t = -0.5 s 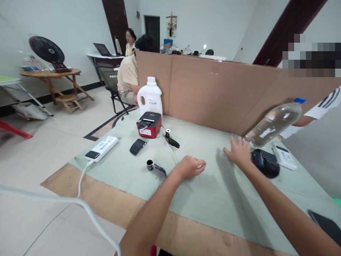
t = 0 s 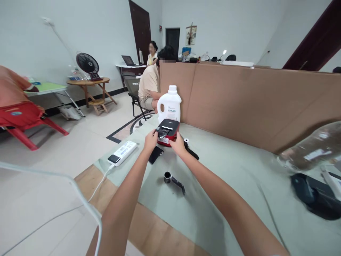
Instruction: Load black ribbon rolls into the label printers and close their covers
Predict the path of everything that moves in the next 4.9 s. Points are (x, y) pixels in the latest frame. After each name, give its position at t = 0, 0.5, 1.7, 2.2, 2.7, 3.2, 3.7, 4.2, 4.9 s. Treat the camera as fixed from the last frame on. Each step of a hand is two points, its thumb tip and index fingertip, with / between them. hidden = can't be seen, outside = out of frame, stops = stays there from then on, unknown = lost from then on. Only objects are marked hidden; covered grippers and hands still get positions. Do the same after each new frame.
red and black label printer: (168, 132) (169, 132) (230, 164) (233, 165) stops
left hand: (156, 131)/(157, 129) (159, 132)/(160, 128) (220, 166)/(217, 158) (222, 171)/(225, 163) (222, 171)/(225, 163) (219, 168)/(223, 164) stops

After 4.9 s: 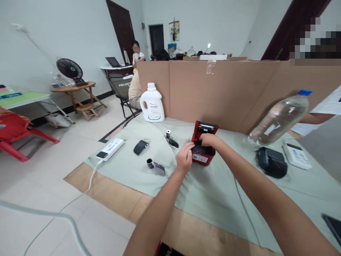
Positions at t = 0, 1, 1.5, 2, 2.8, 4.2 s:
red and black label printer: (204, 146) (204, 141) (203, 142) (204, 138) (204, 143) (207, 140)
thin black ribbon roll: (151, 164) (151, 164) (150, 164) (170, 143) (202, 141) (198, 151)
right hand: (199, 144)/(199, 143) (151, 136)/(151, 131) (144, 158)/(148, 156) (172, 145)/(172, 142) (205, 138)/(204, 135) (204, 150)/(200, 147)

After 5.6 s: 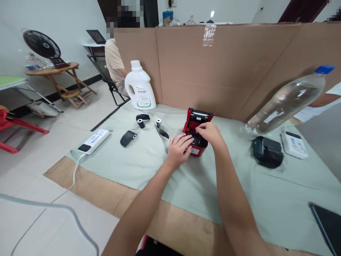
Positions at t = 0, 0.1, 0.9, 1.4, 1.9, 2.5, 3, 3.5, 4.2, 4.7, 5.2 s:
red and black label printer: (197, 135) (197, 135) (196, 137) (195, 137) (194, 138) (194, 138) (194, 138) (194, 138) (184, 126) (137, 113) (139, 115)
black ribbon roll with white core: (159, 124) (159, 124) (159, 124) (159, 124) (159, 124) (159, 124) (156, 123) (129, 147) stops
black ribbon roll with white core: (141, 122) (141, 122) (141, 122) (141, 122) (139, 129) (136, 139) (142, 145) stops
left hand: (190, 146)/(194, 139) (190, 146)/(194, 140) (190, 146)/(187, 131) (187, 142)/(186, 132) unknown
right hand: (198, 129)/(196, 132) (207, 120)/(206, 123) (202, 134)/(203, 123) (202, 135)/(203, 123) (215, 127)/(213, 130) (212, 128)/(210, 130) (212, 128)/(209, 130) (212, 130)/(209, 130) (180, 140)/(188, 121) (134, 123)/(143, 111) unknown

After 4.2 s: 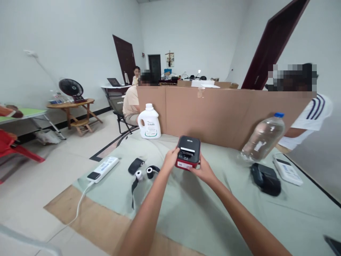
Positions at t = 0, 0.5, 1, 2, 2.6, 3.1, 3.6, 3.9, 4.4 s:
red and black label printer: (188, 153) (146, 141) stops
small black label printer: (266, 179) (266, 179) (266, 179) (209, 165) (206, 171) (206, 168) stops
left hand: (178, 148)/(181, 149) (139, 137)/(140, 138) (140, 141)/(142, 139) (203, 251)/(208, 222) (194, 189)/(198, 187) (192, 170)/(198, 164) stops
right hand: (187, 166)/(192, 149) (143, 151)/(151, 140) unknown

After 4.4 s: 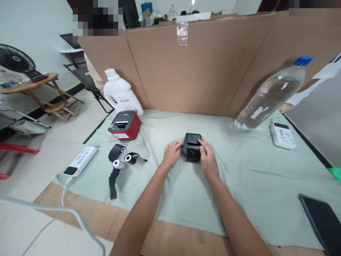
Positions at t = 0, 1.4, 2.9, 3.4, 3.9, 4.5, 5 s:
black ribbon roll with white core: (129, 159) (129, 159) (129, 159) (129, 159) (161, 144) (189, 148) (187, 142)
black ribbon roll with white core: hidden hidden (145, 135) (145, 140) (146, 143) stops
left hand: (178, 148)/(185, 140) (178, 148)/(185, 140) (181, 148)/(184, 143) (182, 148)/(186, 143) (177, 138)/(177, 137) (195, 151)/(193, 136) (184, 144)/(184, 136)
right hand: (202, 146)/(198, 140) (204, 147)/(204, 139) (140, 136)/(142, 134) (131, 158)/(123, 159) (163, 147)/(162, 141) (193, 141)/(189, 134) (195, 137)/(195, 133)

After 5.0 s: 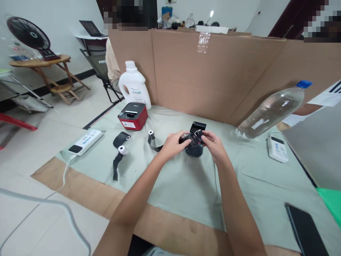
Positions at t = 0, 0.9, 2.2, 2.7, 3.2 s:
small black label printer: (196, 143) (196, 142) (209, 147) (255, 160) (259, 160)
left hand: (189, 140)/(190, 134) (194, 151)/(188, 136) (183, 142)/(184, 140) (187, 147)/(189, 145) (140, 144)/(142, 132)
right hand: (200, 136)/(200, 132) (199, 133)/(204, 125) (202, 148)/(210, 136) (247, 154)/(262, 146) (210, 166)/(212, 158)

